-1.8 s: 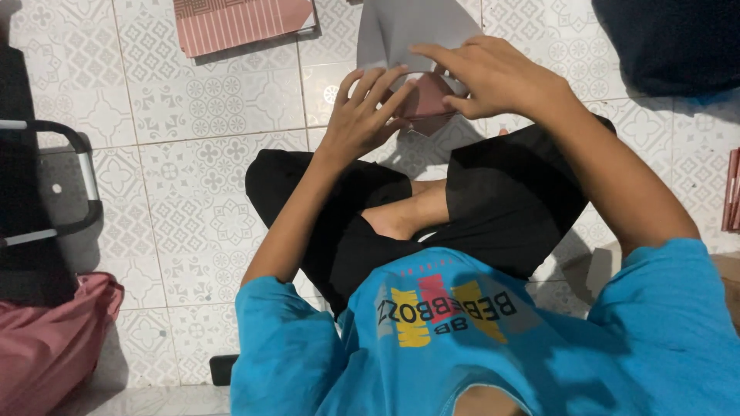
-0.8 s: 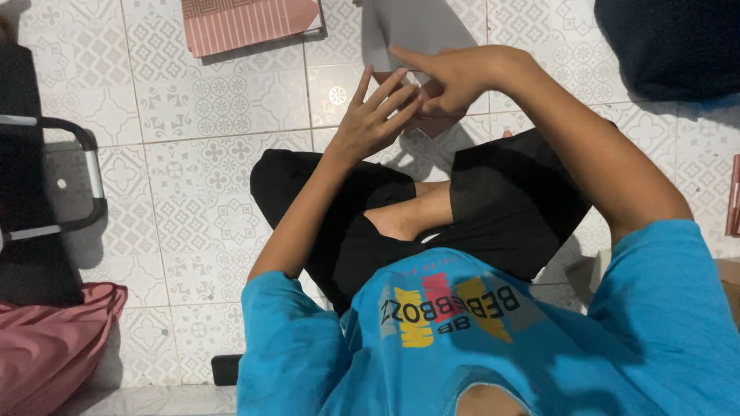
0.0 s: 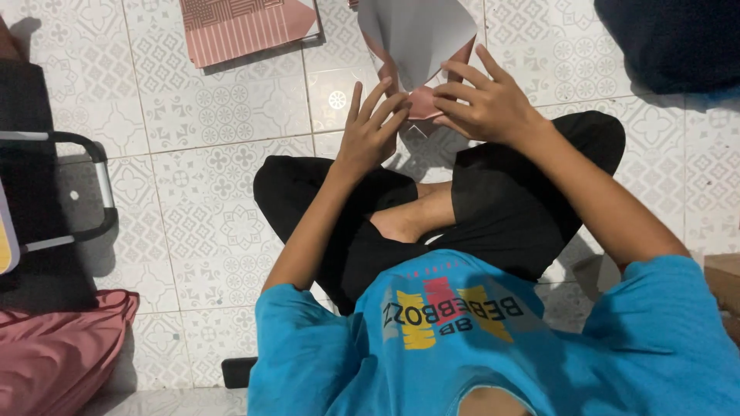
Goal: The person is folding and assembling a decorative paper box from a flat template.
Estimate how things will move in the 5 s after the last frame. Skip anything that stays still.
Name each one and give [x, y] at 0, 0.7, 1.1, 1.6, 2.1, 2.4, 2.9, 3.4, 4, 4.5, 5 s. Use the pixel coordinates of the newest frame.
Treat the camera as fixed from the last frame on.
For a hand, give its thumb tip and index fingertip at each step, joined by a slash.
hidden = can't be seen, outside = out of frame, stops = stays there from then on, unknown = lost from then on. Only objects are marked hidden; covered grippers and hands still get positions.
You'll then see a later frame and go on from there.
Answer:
pink patterned paper box template: [416, 64] [409, 62] [413, 64] [409, 62] [409, 60] [408, 54] [420, 51] [411, 52] [399, 53] stops
left hand: [399, 117]/[408, 105] [412, 114]/[404, 108] [405, 116]/[407, 105] [410, 120]/[408, 112] [419, 119]/[410, 115] [412, 117]/[408, 115] [419, 115]/[418, 107] [403, 111]/[401, 108] [378, 91]/[386, 59] [388, 95]/[392, 75] [389, 104]/[397, 94]
right hand: [442, 110]/[438, 98] [434, 111]/[430, 99] [441, 110]/[437, 99] [433, 114]/[426, 104] [426, 111]/[419, 104] [419, 112]/[416, 103] [421, 113]/[422, 108] [431, 109]/[427, 101] [438, 105]/[432, 95] [403, 105]/[410, 84] [399, 111]/[400, 99]

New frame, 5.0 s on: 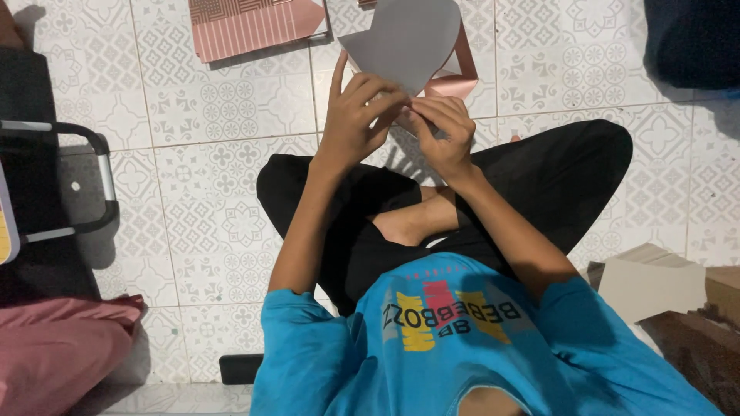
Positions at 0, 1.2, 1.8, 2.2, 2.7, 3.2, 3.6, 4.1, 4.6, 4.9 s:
pink patterned paper box template: [410, 60] [385, 82] [379, 83] [377, 80] [373, 75] [368, 79] [363, 78] [383, 76] [386, 57] [403, 59]
left hand: [398, 110]/[407, 100] [397, 118]/[400, 119] [408, 122]/[409, 121] [404, 118]/[412, 120] [402, 118]/[409, 121] [401, 116]/[408, 123] [403, 124]/[404, 131] [382, 139]/[384, 135] [402, 142]/[382, 105] [400, 131]/[395, 115]
right hand: [408, 117]/[410, 106] [411, 127]/[410, 126] [421, 126]/[418, 124] [417, 123]/[415, 124] [419, 123]/[415, 123] [419, 121]/[418, 124] [426, 117]/[419, 112] [435, 94]/[409, 78] [417, 105]/[411, 103] [422, 116]/[410, 109]

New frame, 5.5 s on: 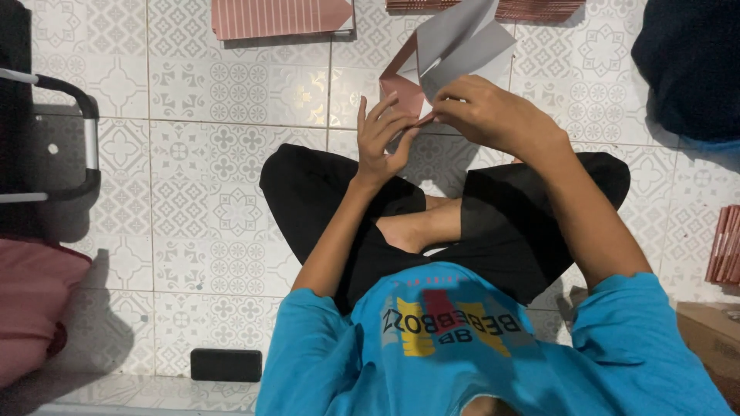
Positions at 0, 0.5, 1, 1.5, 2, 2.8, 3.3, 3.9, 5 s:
pink patterned paper box template: [436, 67] [440, 63] [444, 66] [443, 68] [441, 89] [428, 86] [419, 90] [428, 89] [436, 79]
left hand: [415, 130]/[417, 125] [415, 128]/[419, 122] [410, 126]/[407, 125] [403, 124]/[397, 126] [374, 123]/[382, 109] [430, 127]/[434, 112] [397, 114]/[412, 98] [418, 142]/[419, 126] [415, 130]/[421, 122]
right hand: [445, 116]/[442, 112] [435, 120]/[428, 116] [419, 119]/[423, 119] [432, 107]/[441, 110] [447, 135]/[461, 109] [455, 135]/[451, 126] [462, 136]/[443, 102] [464, 116]/[454, 111] [442, 128]/[441, 121]

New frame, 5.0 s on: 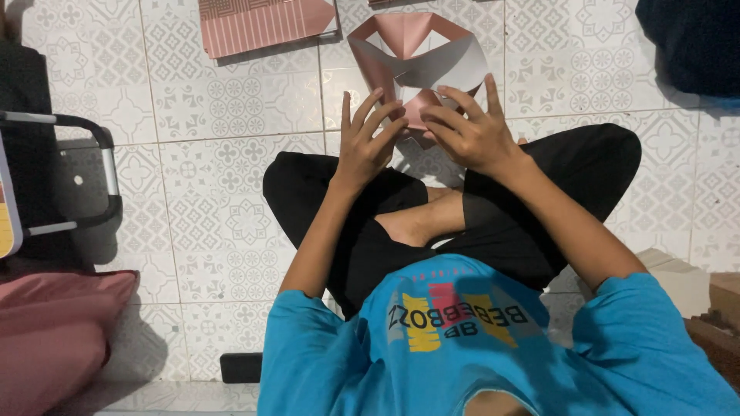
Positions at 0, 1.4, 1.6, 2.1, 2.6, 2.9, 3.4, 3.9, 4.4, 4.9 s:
pink patterned paper box template: [416, 75] [406, 73] [407, 74] [409, 72] [417, 67] [412, 61] [408, 58] [407, 61] [405, 60] [394, 65]
left hand: [402, 128]/[406, 120] [404, 133]/[403, 133] [418, 144]/[404, 106] [391, 124]/[393, 86] [398, 130]/[406, 85] [371, 103]/[375, 84] [379, 109]/[383, 96] [389, 117]/[393, 108] [394, 109]/[387, 116] [407, 119]/[403, 108]
right hand: [428, 123]/[426, 116] [416, 126]/[416, 128] [427, 127]/[423, 128] [429, 128]/[421, 126] [399, 132]/[407, 111] [398, 122]/[402, 106] [393, 115]/[395, 101] [395, 118]/[394, 112] [400, 115]/[397, 115] [410, 118]/[407, 120]

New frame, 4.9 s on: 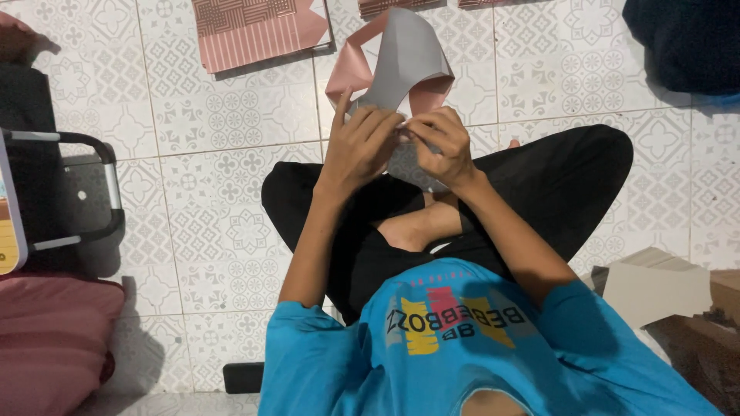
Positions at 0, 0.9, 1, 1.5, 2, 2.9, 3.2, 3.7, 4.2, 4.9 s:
pink patterned paper box template: [391, 75] [380, 85] [381, 86] [393, 73] [376, 90] [441, 74] [440, 74] [443, 72] [449, 77] [429, 98]
left hand: [405, 127]/[401, 117] [401, 128]/[404, 133] [407, 129]/[406, 132] [413, 144]/[421, 131] [404, 151]/[405, 135] [421, 136]/[416, 121] [419, 134]/[419, 124] [421, 138]/[419, 129] [420, 134]/[412, 138] [425, 137]/[400, 98]
right hand: [408, 126]/[405, 128] [420, 131]/[415, 135] [421, 130]/[415, 133] [423, 131]/[425, 133] [439, 110]/[430, 100] [438, 128]/[434, 125] [434, 122]/[437, 120] [441, 121]/[433, 120] [427, 124]/[460, 125] [461, 126]/[484, 114]

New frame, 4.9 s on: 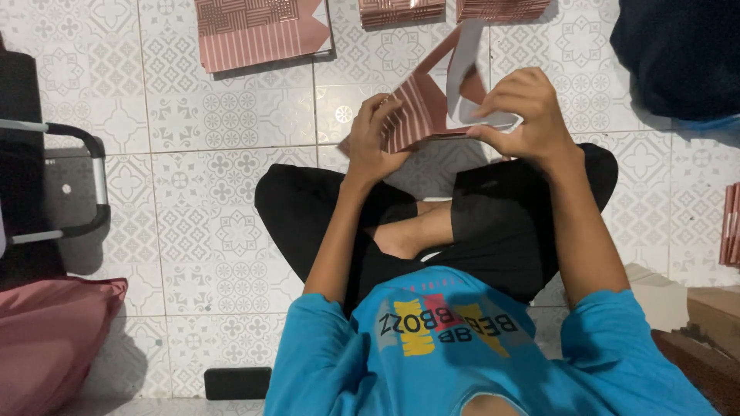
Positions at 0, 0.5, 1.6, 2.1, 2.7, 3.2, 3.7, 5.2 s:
pink patterned paper box template: [430, 102] [393, 125] [404, 118] [404, 120] [404, 121] [407, 133] [403, 129] [385, 122]
left hand: [424, 141]/[401, 101] [423, 150]/[423, 108] [446, 145]/[421, 85] [449, 154]/[410, 84] [436, 149]/[415, 90] [422, 139]/[428, 105] [407, 133]/[423, 110] [392, 156]/[387, 113]
right hand: [461, 130]/[482, 119] [437, 117]/[441, 109] [450, 119]/[445, 105] [451, 120]/[445, 109] [442, 134]/[441, 117] [444, 129]/[437, 116] [435, 133]/[433, 127] [537, 69]/[501, 80]

